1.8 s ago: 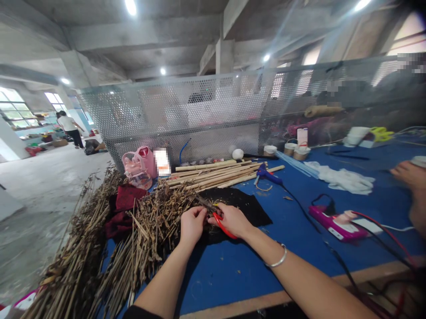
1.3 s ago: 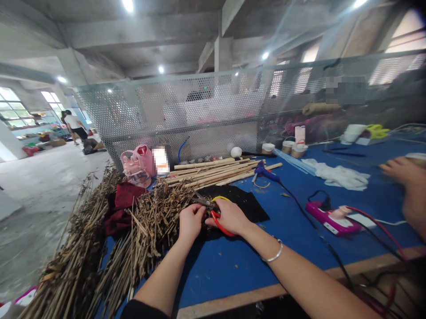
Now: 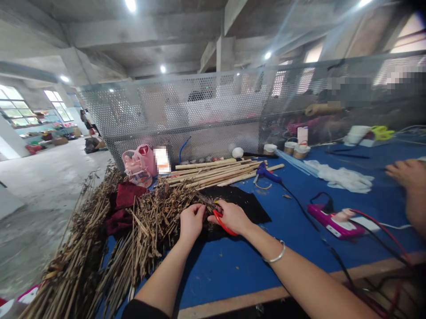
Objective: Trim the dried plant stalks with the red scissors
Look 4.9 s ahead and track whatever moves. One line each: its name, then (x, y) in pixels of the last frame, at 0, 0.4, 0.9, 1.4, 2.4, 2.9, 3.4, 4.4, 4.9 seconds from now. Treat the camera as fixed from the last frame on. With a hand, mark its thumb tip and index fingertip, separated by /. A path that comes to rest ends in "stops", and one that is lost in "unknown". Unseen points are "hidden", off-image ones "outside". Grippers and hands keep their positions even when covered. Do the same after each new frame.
red-handled scissors: (216, 212) (215, 210) (215, 211) (215, 212) (214, 213) (214, 213) (214, 214) (227, 197) (226, 198)
left hand: (204, 206)/(207, 210) (204, 206)/(208, 212) (201, 206)/(205, 212) (203, 205)/(207, 211) (201, 205)/(204, 211) (200, 203)/(203, 208) (199, 204)/(203, 209) (197, 207)/(198, 205) (178, 209)/(183, 206)
right hand: (209, 218)/(218, 212) (209, 222)/(217, 210) (209, 223)/(217, 212) (209, 222)/(215, 211) (208, 222)/(215, 212) (208, 220)/(216, 213) (208, 221)/(217, 215) (221, 199)/(227, 202) (219, 200)/(225, 202)

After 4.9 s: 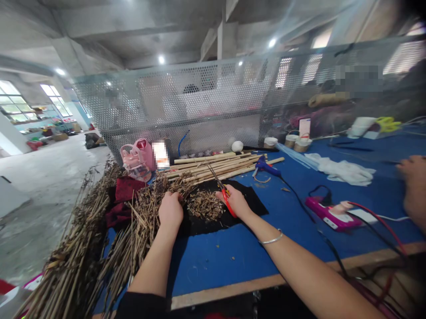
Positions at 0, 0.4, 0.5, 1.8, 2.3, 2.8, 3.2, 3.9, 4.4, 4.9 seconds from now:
red-handled scissors: (224, 191) (223, 191) (222, 192) (211, 191) (215, 190) (205, 168) (196, 165) (220, 184) (226, 182) (250, 226)
dried plant stalk: hidden hidden hidden (199, 198) (200, 198) (192, 196) (191, 199) (186, 198) (201, 199) (200, 194)
left hand: (176, 202)/(181, 199) (179, 199)/(180, 199) (183, 202)/(181, 201) (205, 204)/(206, 201) (196, 200)/(200, 197) (192, 205)/(192, 194) (190, 206)/(192, 197) (187, 198)/(186, 199) (201, 202)/(204, 200) (197, 197)/(201, 197)
right hand: (217, 194)/(222, 196) (216, 194)/(222, 197) (216, 194)/(221, 197) (202, 198)/(206, 199) (204, 198)/(210, 198) (204, 174)/(206, 173) (195, 166)/(197, 166) (208, 191)/(214, 190) (212, 187)/(218, 188) (244, 217)/(252, 240)

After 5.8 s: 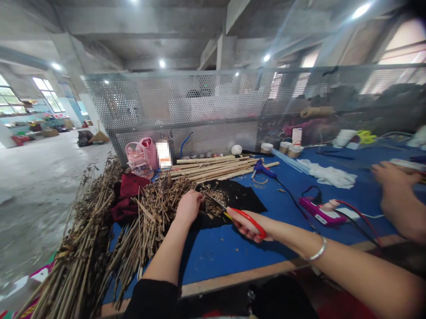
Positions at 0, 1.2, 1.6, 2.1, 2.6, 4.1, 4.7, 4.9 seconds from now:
red-handled scissors: (229, 211) (217, 175) (228, 171) (231, 181) (235, 184) (220, 200) stops
left hand: (203, 198)/(205, 199) (209, 199)/(210, 197) (207, 196)/(209, 194) (203, 193)/(203, 197) (206, 199)/(203, 196) (206, 190)/(206, 195) stops
right hand: (227, 206)/(239, 225) (216, 184)/(218, 182) (217, 176)/(224, 176) (216, 185)/(226, 186) (221, 187)/(229, 188) (213, 206)/(216, 203) (215, 204)/(223, 209) (215, 204)/(224, 209)

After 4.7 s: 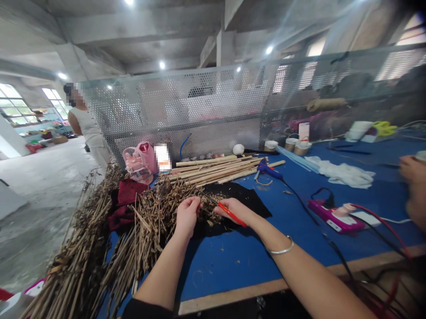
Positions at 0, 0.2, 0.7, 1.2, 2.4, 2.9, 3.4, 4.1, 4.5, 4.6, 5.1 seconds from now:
red-handled scissors: (220, 206) (222, 207) (221, 207) (221, 207) (222, 207) (223, 207) (225, 208) (224, 213) stops
dried plant stalk with pods: (205, 204) (206, 205) (208, 206) (207, 206) (207, 206) (207, 205) (208, 206) (208, 208) (208, 209) stops
left hand: (201, 197)/(201, 201) (201, 197)/(202, 202) (205, 199)/(205, 204) (205, 198)/(205, 203) (204, 199)/(206, 207) (205, 199)/(206, 205) (205, 200)/(206, 205) (204, 199)/(205, 205) (205, 201)/(207, 206) (205, 203)/(207, 208) (203, 206)/(205, 213)
right hand: (213, 211)/(223, 216) (214, 210)/(223, 215) (214, 212)/(218, 210) (215, 215)/(216, 210) (215, 214)/(218, 209) (216, 214)/(221, 209) (219, 216)/(224, 213) (216, 220)/(226, 221) (214, 218)/(223, 220) (213, 218)/(223, 220) (212, 220)/(228, 226)

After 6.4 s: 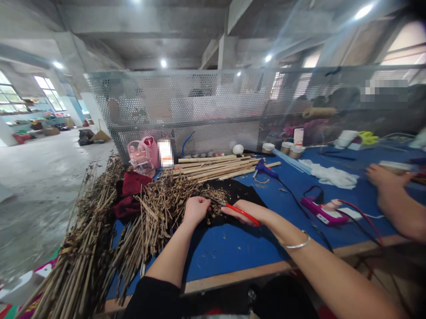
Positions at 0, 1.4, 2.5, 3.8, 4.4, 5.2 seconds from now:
red-handled scissors: (228, 206) (222, 199) (224, 200) (221, 203) stops
left hand: (209, 201)/(210, 209) (212, 191)/(212, 195) (215, 194)/(214, 198) (218, 195)/(219, 200) (214, 194)/(214, 197) (214, 195)/(215, 193)
right hand: (223, 211)/(240, 220) (217, 205)/(221, 199) (217, 202)/(220, 202) (215, 208)/(221, 203) (214, 210)/(220, 203) (213, 207)/(220, 199)

